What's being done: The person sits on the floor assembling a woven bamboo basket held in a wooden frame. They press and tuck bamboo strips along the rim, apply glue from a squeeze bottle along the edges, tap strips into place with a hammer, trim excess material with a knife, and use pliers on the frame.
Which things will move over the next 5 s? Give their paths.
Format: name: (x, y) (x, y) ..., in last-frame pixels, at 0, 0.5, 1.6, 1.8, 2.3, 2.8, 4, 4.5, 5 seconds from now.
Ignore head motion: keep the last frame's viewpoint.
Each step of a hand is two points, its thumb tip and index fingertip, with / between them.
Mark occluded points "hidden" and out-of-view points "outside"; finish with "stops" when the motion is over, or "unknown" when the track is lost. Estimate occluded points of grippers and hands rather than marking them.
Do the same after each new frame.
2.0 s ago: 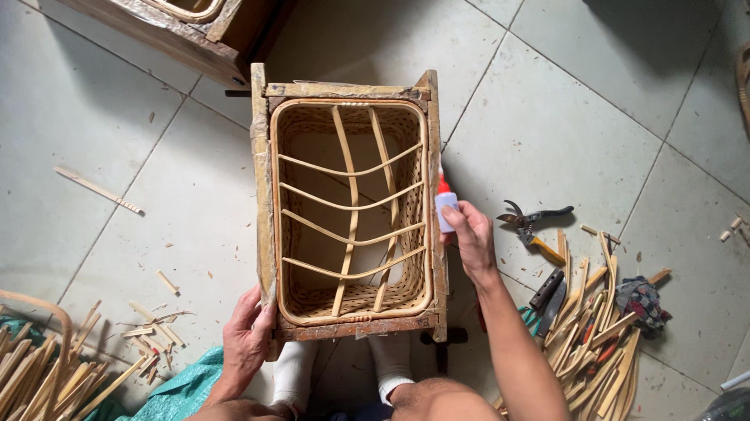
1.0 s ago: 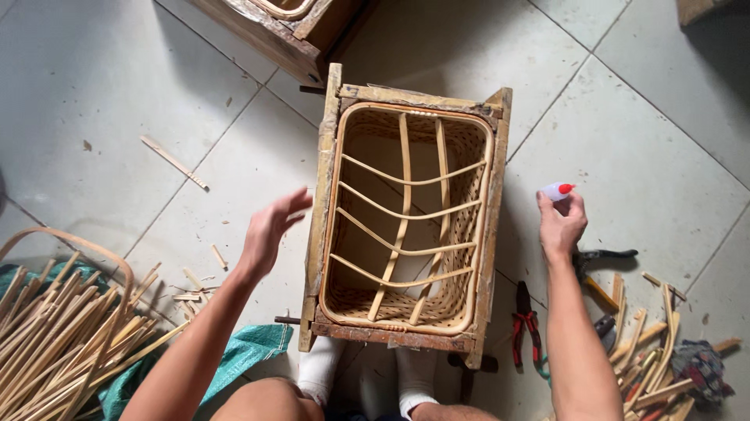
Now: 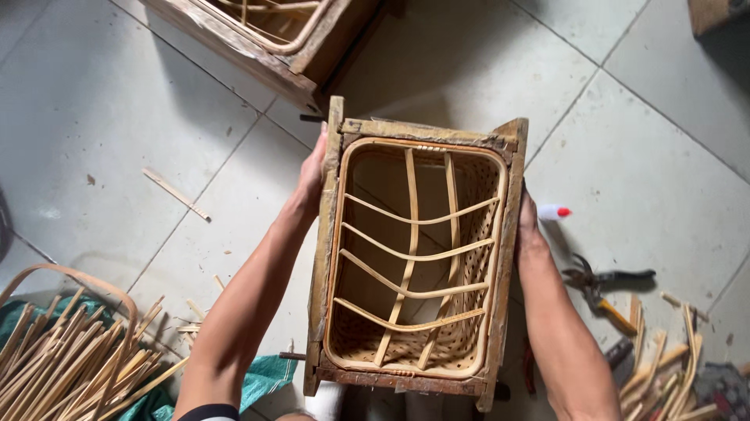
woven bamboo basket in wooden frame: (416, 257) (530, 139) (430, 235) (430, 235) (424, 230) (423, 229) (425, 237) (429, 227) (429, 228)
knife with long wooden handle: (606, 390) (606, 390) (606, 390) (606, 390) (606, 390) (606, 390) outside outside outside
left hand: (324, 118)/(356, 130) (204, 118)/(326, 41) (299, 408)/(314, 381) (309, 332)/(317, 327) (408, 354)/(420, 317) (410, 351)/(419, 324) (436, 355)/(462, 331) stops
right hand: (510, 164)/(485, 173) outside/(728, 162) (493, 377)/(501, 362) (556, 382)/(557, 372) (581, 377)/(600, 381) (572, 373)/(597, 375) (522, 418)/(509, 370) outside/(523, 388) (515, 406)/(517, 363)

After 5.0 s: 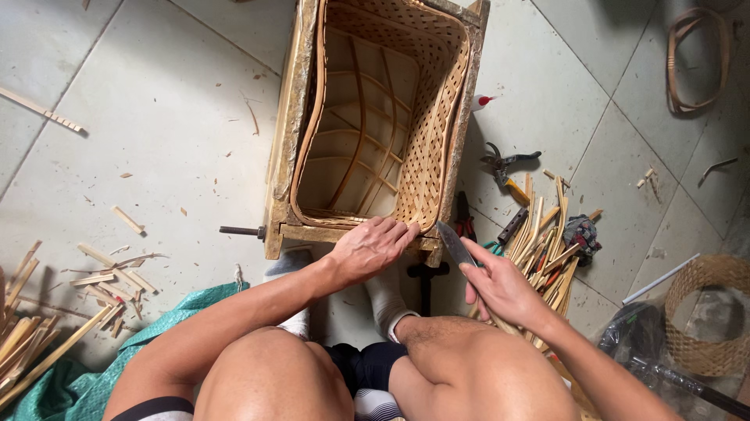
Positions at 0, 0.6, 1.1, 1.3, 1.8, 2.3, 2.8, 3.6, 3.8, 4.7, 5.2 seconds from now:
woven bamboo basket in wooden frame: (375, 119) (375, 119) (382, 120) (382, 122) (385, 122) (382, 131) (375, 122) (385, 120) (384, 120) (382, 125) (382, 137)
knife with long wooden handle: (486, 284) (477, 282) (495, 274) (414, 285) (418, 293) (383, 297) (453, 197) (290, 94) (297, 76) outside outside
left hand: (393, 247)/(415, 220) (393, 248)/(414, 222) (291, 202)/(277, 167) (289, 211)/(279, 178) (315, 221)/(293, 184) (325, 223)/(290, 177) (340, 228)/(285, 174) (332, 206)/(289, 162) (328, 209)/(289, 164) (343, 107)/(274, 60) (350, 111)/(287, 63)
right hand: (462, 268)/(457, 238) (458, 266)/(453, 230) (449, 282)/(430, 226) (373, 283)/(359, 240) (363, 278)/(358, 246) (354, 292)/(350, 251) (411, 204)/(376, 183) (286, 114)/(317, 114) (307, 114)/(331, 108) outside (348, 17)/(367, 10)

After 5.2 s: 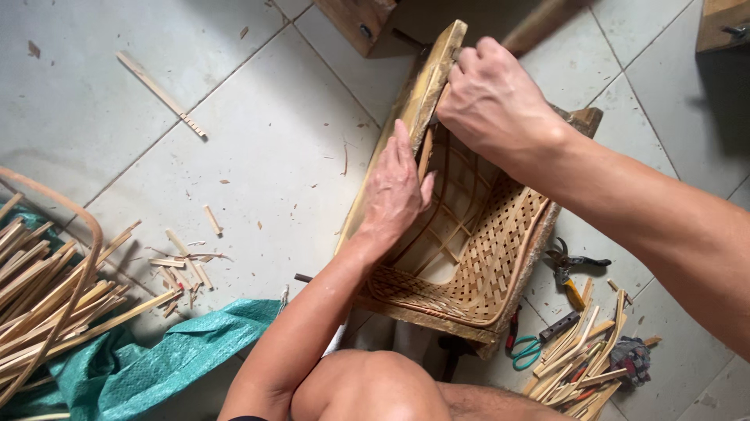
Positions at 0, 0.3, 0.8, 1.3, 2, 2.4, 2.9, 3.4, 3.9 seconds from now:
woven bamboo basket in wooden frame: (459, 210) (460, 218) (465, 199) (456, 202) (455, 207) (452, 205) (434, 206) (433, 209) (441, 206)
knife with long wooden handle: (504, 56) (408, 31) (679, 53) (600, 86) (578, 52) (671, 150) (650, 164) (663, 154) (632, 138)
left hand: (433, 172)/(392, 118) (433, 172)/(398, 122) (411, 165)/(398, 119) (415, 170)/(378, 117) (401, 179)/(380, 125) (406, 174)/(377, 118) (483, 117)/(514, 58) (494, 96)/(499, 80) (489, 89)/(515, 70)
right hand: (467, 101)/(488, 101) (421, 64)/(442, 63) (613, 67)/(624, 64) (531, 80)/(528, 78) (516, 70)/(524, 71) (603, 133)/(607, 132) (587, 147)/(595, 158) (598, 145)/(600, 143) (568, 124)/(579, 140)

